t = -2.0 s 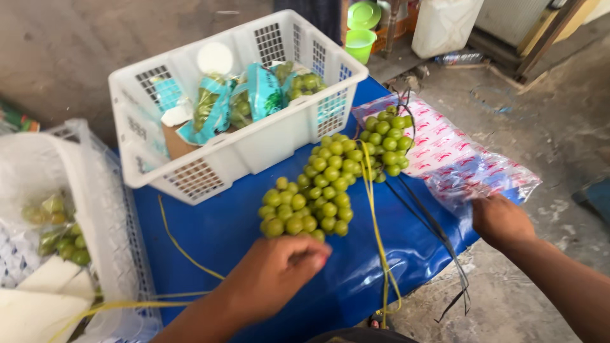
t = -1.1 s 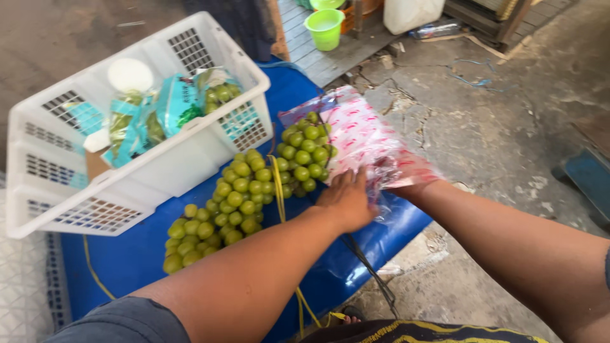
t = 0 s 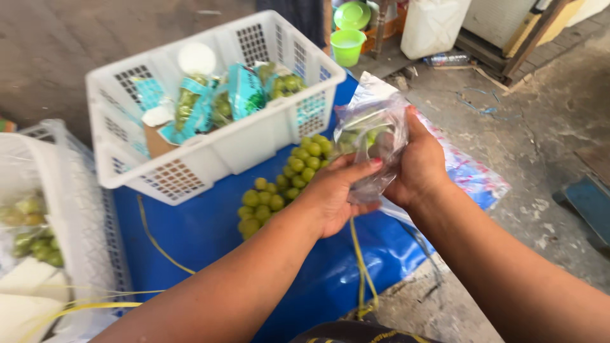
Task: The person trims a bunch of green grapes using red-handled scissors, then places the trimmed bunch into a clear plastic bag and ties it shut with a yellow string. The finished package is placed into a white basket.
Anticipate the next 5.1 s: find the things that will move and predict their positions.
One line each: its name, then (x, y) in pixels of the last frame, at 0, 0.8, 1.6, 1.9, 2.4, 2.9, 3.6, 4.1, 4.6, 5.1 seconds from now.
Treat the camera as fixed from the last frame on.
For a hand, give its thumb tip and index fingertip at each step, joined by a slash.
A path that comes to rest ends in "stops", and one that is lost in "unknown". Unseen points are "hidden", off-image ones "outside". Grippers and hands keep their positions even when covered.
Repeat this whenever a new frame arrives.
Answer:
bunch of green grapes: (261, 208) (261, 208) (261, 208) (261, 208) (261, 208) (261, 208) (261, 208) (262, 222) (259, 212) (205, 177)
clear plastic bag: (370, 148) (239, 218) (188, 301) (176, 341) (147, 329) outside (390, 300) (361, 327) (352, 332) (268, 317)
yellow string: (157, 246) (157, 246) (157, 246) (157, 246) (157, 246) (157, 246) (157, 246) (154, 302) (229, 299) (103, 223)
left hand: (375, 163)/(374, 154) (223, 160)/(222, 159) (39, 179)/(4, 157) (188, 331)/(180, 316) (66, 234)/(65, 219) outside/(182, 278) (223, 253)/(226, 257) (270, 271)/(272, 282) (252, 240)/(253, 256) (149, 166)/(127, 188)
right hand: (411, 106)/(372, 111) (250, 173)/(272, 162) (298, 204)/(301, 210) (240, 219)/(233, 229) (223, 279)/(182, 274) outside/(174, 282) (447, 305)/(450, 271) (411, 333)/(407, 280) (402, 338)/(407, 279) (307, 285)/(299, 245)

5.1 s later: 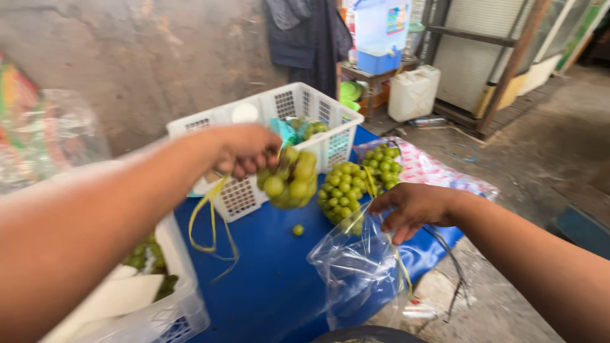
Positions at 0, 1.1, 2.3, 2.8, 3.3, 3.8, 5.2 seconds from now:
bunch of green grapes: (289, 177) (313, 252) (305, 233) (282, 269) (277, 247) (289, 252) (278, 262)
clear plastic bag: (355, 267) (343, 286) (335, 282) (336, 280) (332, 276) (336, 268) (311, 257)
yellow string: (205, 217) (237, 250) (249, 281) (208, 274) (220, 268) (221, 257) (199, 278)
left hand: (280, 150)/(270, 161) (307, 207)/(290, 220) (289, 207)/(291, 227) (287, 218)/(274, 241) (281, 210)/(280, 223) (289, 224)/(287, 230) (303, 191)/(295, 203)
right hand: (387, 229)/(371, 213) (352, 253)/(327, 230) (323, 263)/(334, 209) (325, 248)/(300, 209) (310, 237)/(300, 195) (321, 223)/(296, 205) (318, 173)/(313, 172)

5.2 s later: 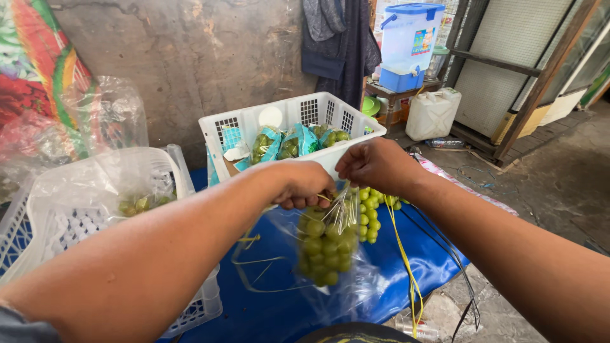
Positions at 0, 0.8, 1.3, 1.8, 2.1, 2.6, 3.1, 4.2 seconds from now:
bunch of green grapes: (325, 244) (328, 195) (362, 170) (312, 177) (300, 169) (292, 188) (282, 199) (284, 238)
clear plastic bag: (334, 255) (328, 227) (361, 192) (306, 179) (291, 172) (286, 156) (289, 204) (276, 221)
yellow string: (250, 252) (338, 101) (325, 63) (326, 27) (305, 9) (307, 27) (292, 56) (275, 111)
left hand: (332, 191)/(324, 202) (336, 83)/(323, 84) (289, 133)/(315, 115) (273, 93)/(273, 91) (265, 69)/(263, 65) (234, 61)/(236, 56) (238, 100)/(240, 95) (248, 152)/(247, 152)
right hand: (348, 176)/(342, 175) (342, 118)/(337, 95) (382, 65)/(380, 60) (348, 82)/(346, 73) (320, 62)/(322, 57) (308, 63)/(306, 62) (290, 85)/(286, 83) (301, 133)/(299, 133)

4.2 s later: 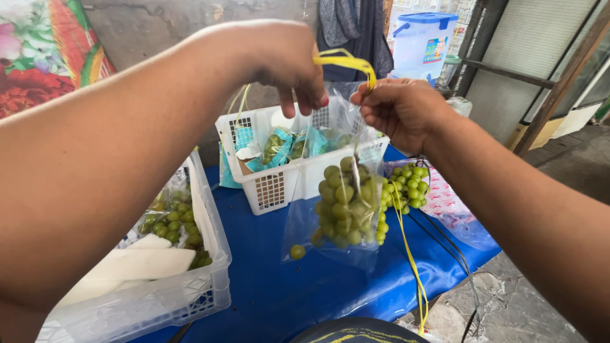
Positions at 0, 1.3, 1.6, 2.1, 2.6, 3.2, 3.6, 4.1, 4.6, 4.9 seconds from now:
bunch of green grapes: (347, 204) (313, 236) (299, 225) (306, 233) (322, 226) (320, 233) (316, 224) (313, 235) (319, 254) (330, 266)
clear plastic bag: (338, 186) (309, 229) (296, 218) (305, 230) (323, 218) (322, 221) (316, 211) (313, 220) (320, 241) (329, 246)
yellow string: (348, 62) (312, 157) (297, 145) (289, 151) (298, 169) (306, 177) (313, 154) (311, 162) (323, 186) (338, 179)
left hand: (320, 103)/(315, 105) (316, 181)/(310, 178) (304, 166)/(302, 169) (304, 163)/(302, 167) (292, 136)/(291, 151) (307, 142)/(305, 159) (318, 112)/(317, 131) (313, 119)/(313, 137) (327, 148)/(321, 165) (335, 150)/(311, 179)
right hand: (368, 92)/(365, 93) (319, 168)/(317, 167) (340, 183)/(340, 174) (329, 210)/(327, 209) (356, 196)/(355, 197) (352, 198)/(351, 199) (347, 184)/(346, 186) (348, 190)/(345, 191) (352, 206)/(348, 206) (366, 203)/(358, 207)

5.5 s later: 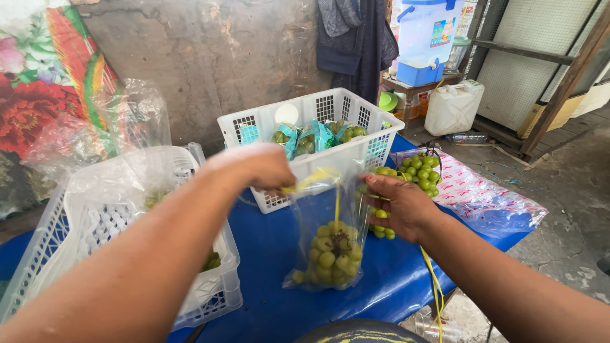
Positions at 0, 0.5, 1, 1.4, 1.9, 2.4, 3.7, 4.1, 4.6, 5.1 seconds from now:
bunch of green grapes: (335, 254) (324, 284) (314, 271) (303, 282) (322, 271) (317, 272) (334, 262) (332, 262) (330, 261) (330, 257)
clear plastic bag: (329, 231) (316, 258) (310, 244) (300, 251) (315, 246) (314, 243) (328, 238) stops
yellow string: (319, 176) (297, 190) (294, 170) (289, 173) (303, 173) (300, 166) (275, 154) stops
red-handled scissors: (195, 334) (195, 334) (195, 334) (195, 334) (195, 334) (195, 334) outside outside (315, 307) (330, 285)
left hand: (289, 186)/(273, 193) (263, 194)/(247, 208) (253, 173)/(240, 196) (250, 174)/(238, 199) (262, 178)/(253, 198) (259, 171)/(253, 188) outside outside (318, 280)/(321, 298) (327, 269)/(333, 282)
right hand: (375, 180)/(364, 181) (375, 191)/(373, 193) (376, 184)/(364, 187) (336, 244)/(351, 190) (332, 241)/(331, 234) (324, 253)/(328, 245) (345, 225)/(346, 220) (342, 223)/(344, 221) (338, 225)/(338, 226) (337, 222)/(334, 223)

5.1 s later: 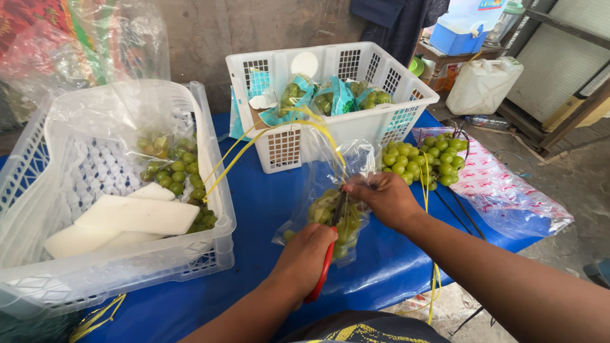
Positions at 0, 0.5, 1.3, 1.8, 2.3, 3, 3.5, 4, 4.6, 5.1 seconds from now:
bunch of green grapes: (335, 221) (340, 229) (338, 217) (339, 211) (340, 158) (369, 157) (375, 155) (375, 155) (464, 112) (357, 177)
clear plastic bag: (334, 202) (340, 193) (331, 194) (338, 194) (336, 148) (358, 147) (370, 142) (371, 143) (400, 133) (383, 156)
yellow string: (300, 122) (300, 122) (300, 122) (300, 122) (300, 122) (300, 122) (300, 122) (377, 78) (474, 15) (403, 87)
red-handled scissors: (331, 246) (323, 224) (156, 285) (156, 285) (156, 285) (156, 285) (156, 285) (156, 285) (156, 285) hidden
left hand: (331, 232)/(334, 243) (334, 203)/(336, 220) (240, 300)/(233, 295) (319, 172)/(320, 179) (304, 145)/(309, 150) (326, 140)/(318, 150) (358, 94)/(341, 72) (340, 111)/(327, 107) outside/(415, 1) (386, 168)/(375, 169)
right hand: (346, 189)/(342, 189) (348, 184)/(343, 184) (370, 133)/(357, 138) (371, 132)/(358, 138) (368, 98)/(355, 109) (378, 103)/(366, 113) (407, 102)/(413, 64) (396, 103)/(386, 93) (416, 106)/(408, 104) (425, 114)/(418, 112)

